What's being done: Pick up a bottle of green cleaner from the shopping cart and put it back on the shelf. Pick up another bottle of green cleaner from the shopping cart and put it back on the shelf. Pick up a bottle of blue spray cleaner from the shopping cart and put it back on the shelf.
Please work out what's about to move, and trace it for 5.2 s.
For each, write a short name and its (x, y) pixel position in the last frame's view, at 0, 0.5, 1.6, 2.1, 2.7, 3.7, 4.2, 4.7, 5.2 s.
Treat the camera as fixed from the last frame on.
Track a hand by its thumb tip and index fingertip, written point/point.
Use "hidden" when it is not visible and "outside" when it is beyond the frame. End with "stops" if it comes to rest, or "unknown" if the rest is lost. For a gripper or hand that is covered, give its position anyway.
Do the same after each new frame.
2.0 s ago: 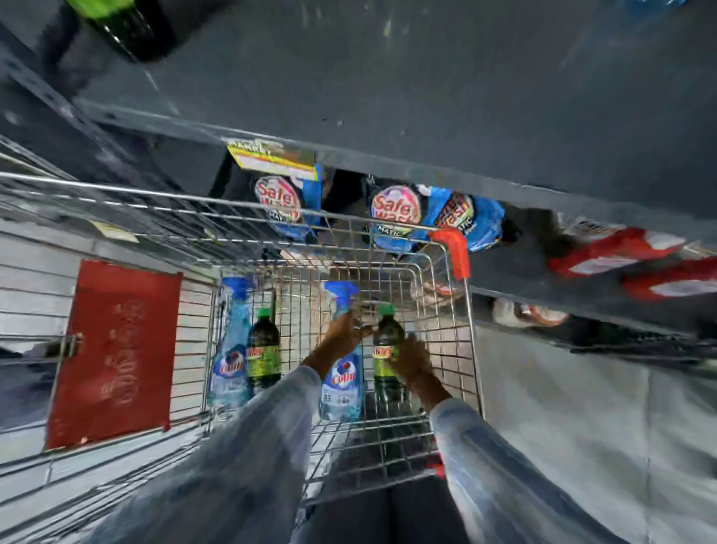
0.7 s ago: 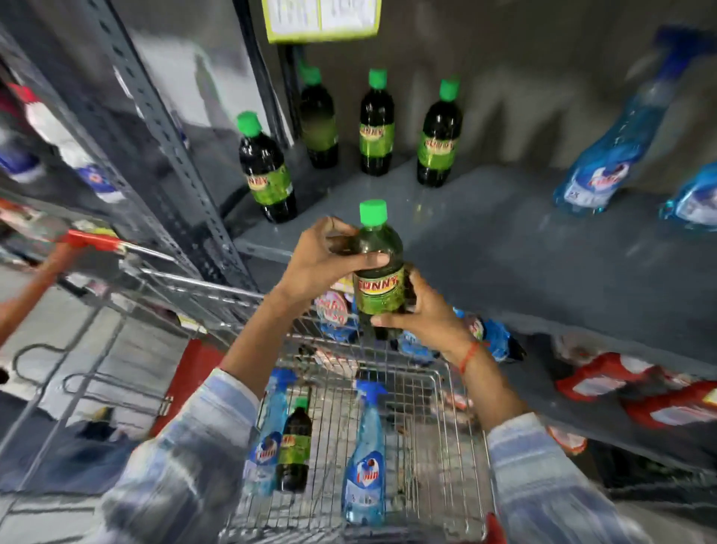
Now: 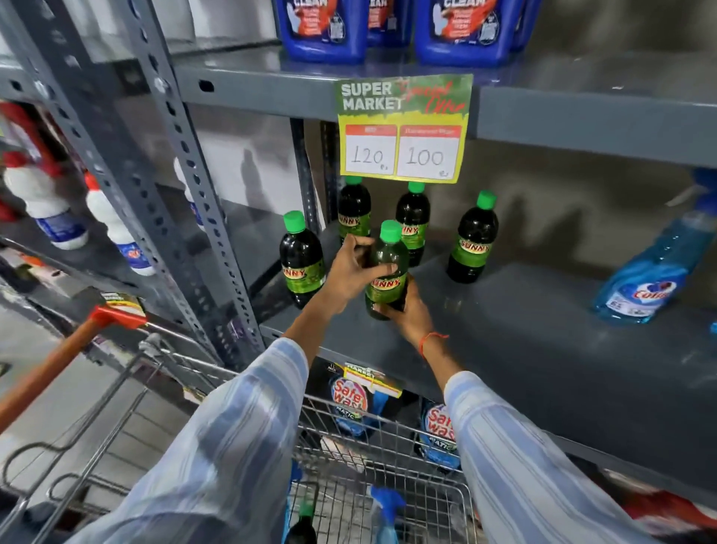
dark green Sunny cleaner bottle: (301, 527) (301, 527) outside (340, 489) (449, 304) (454, 292) stops
blue Colin spray bottle: (385, 520) (385, 520) (385, 520) (385, 520) (385, 520) (385, 520) outside (521, 476) outside
left hand: (391, 274)/(373, 250) (373, 402)/(355, 397) (322, 532)/(310, 538) (346, 468)/(339, 444) (461, 307)/(454, 268) outside outside (519, 489)/(496, 431) outside
right hand: (375, 307)/(398, 276) (393, 432)/(407, 412) outside outside/(352, 498) (423, 342)/(449, 311) outside outside (520, 511)/(524, 476) outside

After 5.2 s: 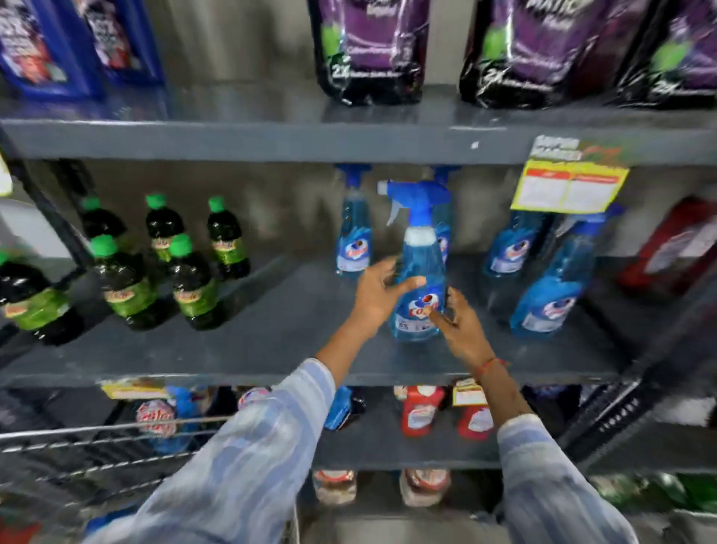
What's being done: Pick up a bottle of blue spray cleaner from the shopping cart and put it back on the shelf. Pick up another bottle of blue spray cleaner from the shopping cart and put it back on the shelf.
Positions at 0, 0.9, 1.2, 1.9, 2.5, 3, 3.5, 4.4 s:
blue Colin spray bottle: (419, 269) (456, 259) stops
blue Colin spray bottle: (110, 520) (110, 520) (110, 520) outside outside (80, 531) (211, 338) (350, 261)
left hand: (421, 288)/(411, 268) (433, 272)/(412, 245) (304, 317)/(290, 295) outside outside (79, 536)/(75, 515) (232, 359)/(220, 333) (361, 275)/(342, 251)
right hand: (426, 312)/(432, 293) (446, 284)/(475, 265) (329, 328)/(351, 300) outside outside outside (250, 377)/(267, 368) (359, 296)/(366, 292)

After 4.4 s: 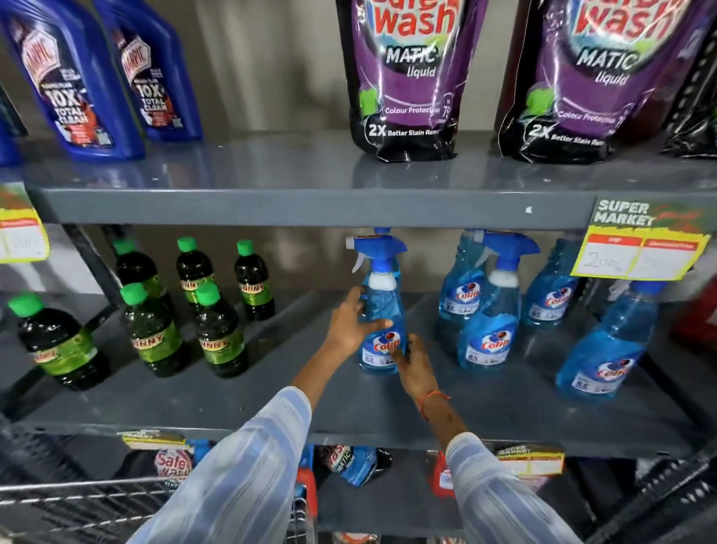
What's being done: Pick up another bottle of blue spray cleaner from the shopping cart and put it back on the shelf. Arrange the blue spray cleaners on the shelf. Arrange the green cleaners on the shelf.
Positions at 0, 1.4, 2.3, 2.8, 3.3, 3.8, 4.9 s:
blue Colin spray bottle: (493, 308) (501, 328) (512, 328) stops
blue Colin spray bottle: (381, 311) (380, 311) (380, 311) (392, 322) (397, 324) (396, 326) (391, 331)
left hand: (392, 326)/(372, 299) (509, 391)/(481, 363) (404, 365)/(364, 349) (393, 389)/(377, 361) (392, 389)/(376, 358) (392, 390)/(376, 360) (236, 378)/(205, 363)
right hand: (390, 347)/(397, 341) (506, 393)/(517, 369) (431, 374)/(438, 350) (400, 388)/(409, 357) (398, 392)/(407, 370) (399, 393)/(406, 368) (260, 383)/(270, 364)

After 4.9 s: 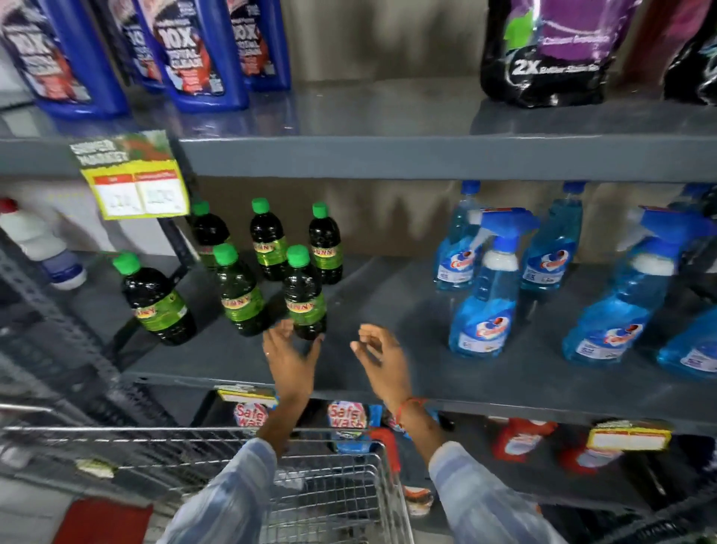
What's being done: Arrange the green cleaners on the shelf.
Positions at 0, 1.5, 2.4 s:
left hand: (323, 340)/(291, 325) (254, 342)/(234, 306) (242, 355)/(234, 326)
right hand: (350, 347)/(357, 328) (260, 336)/(270, 307) (245, 348)/(256, 325)

